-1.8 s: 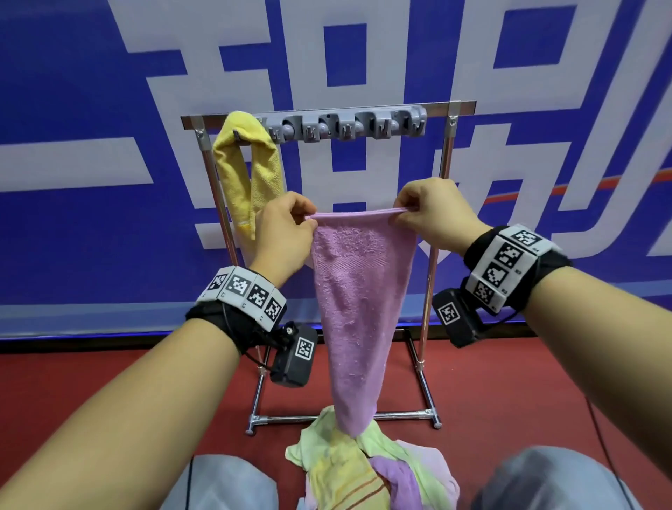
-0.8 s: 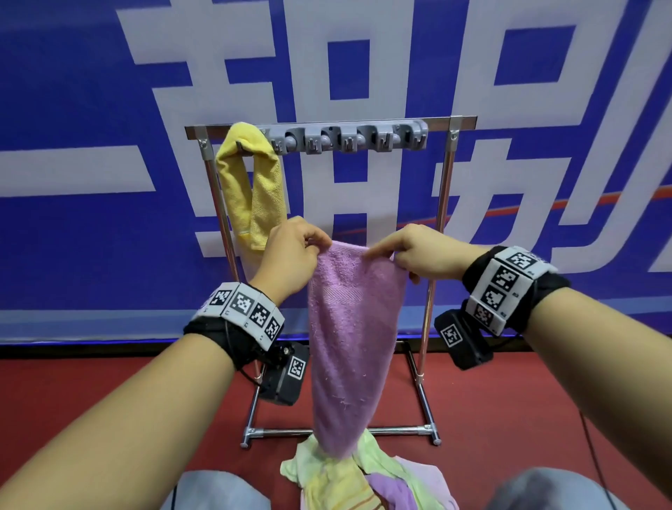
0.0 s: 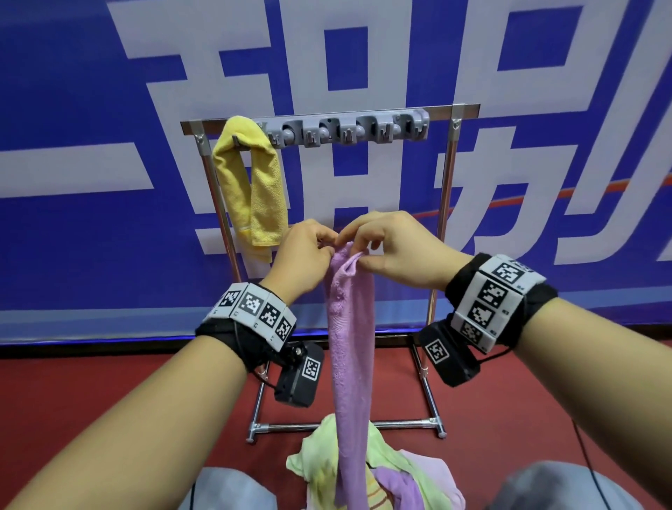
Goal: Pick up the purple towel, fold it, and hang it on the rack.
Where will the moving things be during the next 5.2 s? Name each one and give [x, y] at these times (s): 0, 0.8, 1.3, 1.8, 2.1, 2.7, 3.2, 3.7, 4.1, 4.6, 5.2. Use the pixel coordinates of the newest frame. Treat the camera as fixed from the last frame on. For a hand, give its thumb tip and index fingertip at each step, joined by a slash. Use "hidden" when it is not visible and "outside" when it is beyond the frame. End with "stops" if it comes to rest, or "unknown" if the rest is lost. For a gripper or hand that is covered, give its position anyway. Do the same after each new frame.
purple towel: [352, 363] [349, 354] [367, 358] [361, 362] [353, 357] [360, 317] [362, 257] [346, 225] [321, 210] [347, 176] [357, 208]
left hand: [330, 249]/[346, 246] [351, 253]/[357, 239] [355, 253]/[359, 239] [352, 257]/[354, 241] [347, 254]/[351, 240] [336, 199]/[345, 182] [358, 146]/[362, 136] [340, 97]/[342, 93] [293, 52]/[300, 45] [250, 150]/[246, 148] [352, 135]/[336, 122]
right hand: [359, 260]/[360, 261] [352, 252]/[375, 260] [357, 250]/[379, 261] [360, 258]/[371, 257] [370, 261]/[380, 261] [361, 205]/[368, 183] [352, 132]/[358, 110] [345, 174]/[345, 165] [326, 223]/[326, 214] [363, 165]/[358, 165] [352, 132]/[346, 127]

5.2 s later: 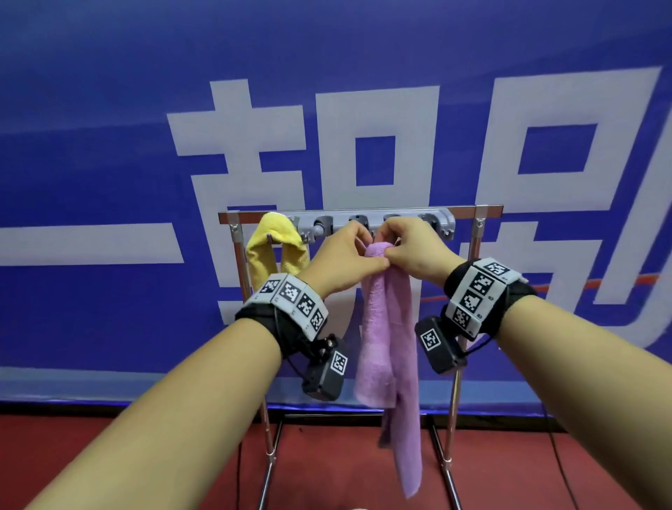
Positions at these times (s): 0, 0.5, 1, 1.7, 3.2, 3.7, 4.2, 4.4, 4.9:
purple towel: [391, 331] [402, 333] [406, 316] [378, 312] [322, 277] [326, 270] [330, 275] [330, 277] [324, 276]
left hand: [388, 262]/[372, 247] [384, 251]/[394, 247] [350, 275]/[371, 286] [326, 249]/[344, 238] [298, 247]/[295, 230] [286, 241]/[285, 226] [298, 248]/[298, 238] [299, 251]/[299, 243] [298, 244]/[298, 233]
right hand: [386, 253]/[380, 249] [391, 261]/[395, 251] [415, 261]/[415, 254] [386, 270]/[370, 268] [329, 230]/[314, 224] [325, 213]/[319, 209] [334, 233]/[331, 233] [334, 242]/[330, 242] [334, 235]/[331, 236]

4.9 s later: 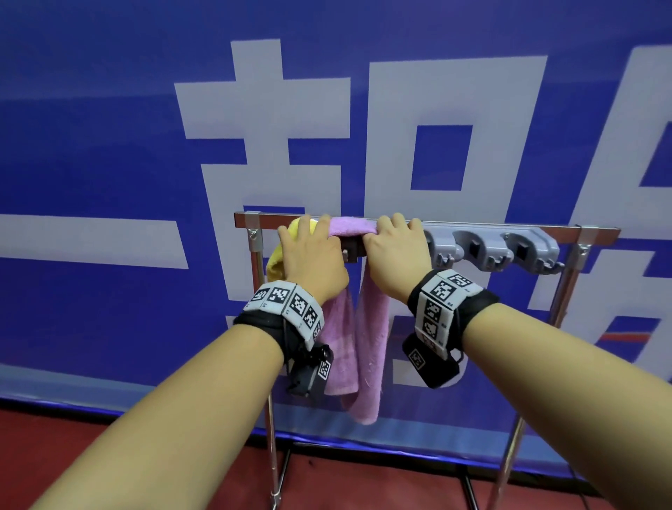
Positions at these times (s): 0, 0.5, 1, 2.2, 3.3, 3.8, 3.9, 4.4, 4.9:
purple towel: [368, 312] [369, 310] [357, 309] [342, 307] [348, 324] [366, 305] stops
left hand: [334, 266]/[333, 250] [331, 270]/[332, 255] [334, 259]/[332, 242] [319, 249]/[327, 244] [313, 261]/[317, 274] [314, 238]/[320, 230] [308, 226]/[313, 222] [308, 225]/[305, 225] [305, 217]/[306, 214]
right hand: [385, 258]/[380, 258] [384, 270]/[383, 269] [372, 278]/[370, 269] [346, 257]/[329, 240] [333, 267]/[326, 261] [358, 226]/[350, 226] [358, 225]/[352, 225] [352, 227]/[353, 231] [362, 221]/[356, 218]

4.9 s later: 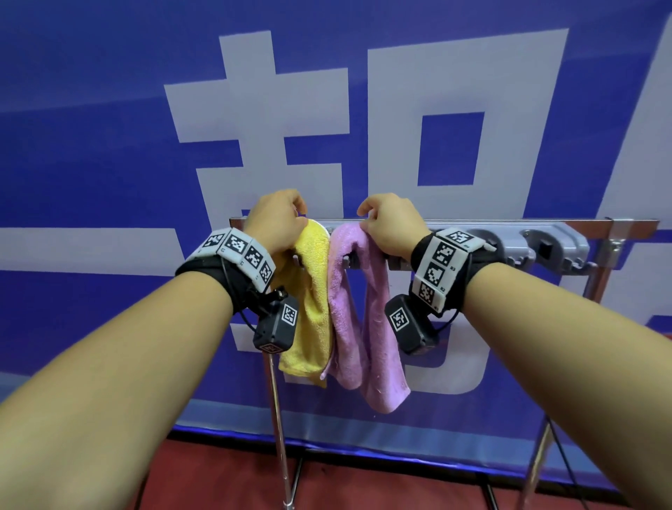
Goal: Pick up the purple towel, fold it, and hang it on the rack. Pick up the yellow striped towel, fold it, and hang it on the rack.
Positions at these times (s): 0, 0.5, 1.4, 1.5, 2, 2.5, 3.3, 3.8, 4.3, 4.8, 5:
purple towel: [372, 310] [386, 376] stops
left hand: [303, 219]/[305, 217] [309, 264]/[324, 266] outside outside outside outside outside outside outside outside outside
right hand: [365, 221]/[359, 219] [395, 258]/[380, 247] outside outside outside outside outside outside outside outside outside

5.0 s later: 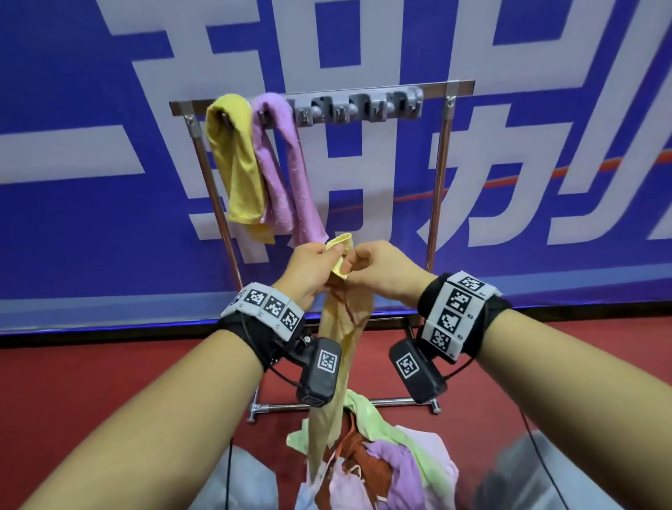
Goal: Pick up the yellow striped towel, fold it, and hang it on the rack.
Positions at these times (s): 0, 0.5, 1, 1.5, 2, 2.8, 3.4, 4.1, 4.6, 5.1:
yellow striped towel: [338, 352] [340, 349] [359, 342] [351, 348] [361, 307] [331, 346] [359, 329] [359, 347] [350, 335] [332, 312]
left hand: [341, 246]/[345, 257] [335, 253]/[345, 257] [334, 277]/[347, 267] [261, 248]/[276, 252] [271, 240]/[281, 241] [293, 228]/[305, 226] [337, 229]/[342, 221] [348, 242]/[352, 227] [323, 240]/[334, 231] [309, 232]/[320, 226]
right hand: [344, 281]/[346, 277] [340, 269]/[345, 277] [364, 244]/[361, 248] [415, 202]/[409, 206] [433, 208]/[434, 197] [371, 233]/[362, 224] [341, 227]/[354, 235] [345, 234]/[357, 239] [365, 267]/[381, 271] [382, 243]/[387, 246]

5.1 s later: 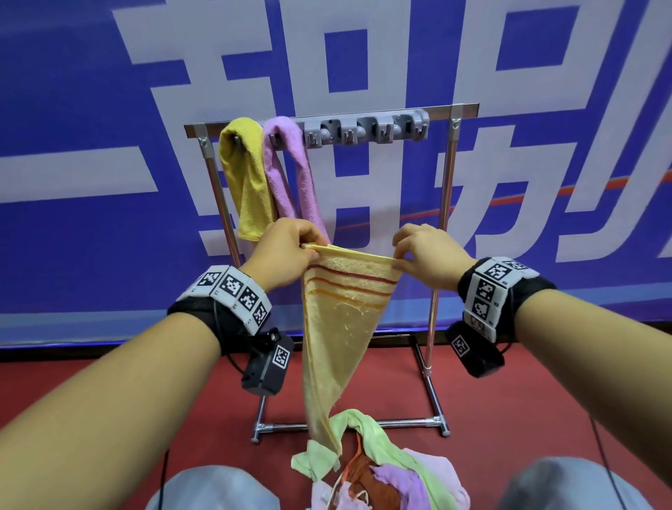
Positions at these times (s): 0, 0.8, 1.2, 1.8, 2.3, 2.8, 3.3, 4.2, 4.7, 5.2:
yellow striped towel: [340, 331] [351, 354] [350, 335] [355, 344] [355, 349] [361, 319] [345, 364] [346, 366] [358, 366] [366, 360]
left hand: [319, 252]/[330, 246] [314, 259]/[322, 255] [313, 253]/[319, 250] [305, 240]/[314, 236] [304, 236]/[308, 230] [304, 240]/[322, 238] [304, 254]/[335, 249] [329, 265]/[360, 255] [349, 261]/[352, 252] [348, 262]/[353, 248]
right hand: [390, 263]/[395, 265] [392, 265]/[393, 269] [386, 251]/[392, 252] [385, 231]/[386, 219] [390, 223]/[395, 231] [398, 228]/[395, 225] [394, 271]/[369, 268] [350, 270]/[353, 268] [349, 261]/[353, 256] [351, 256]/[353, 252]

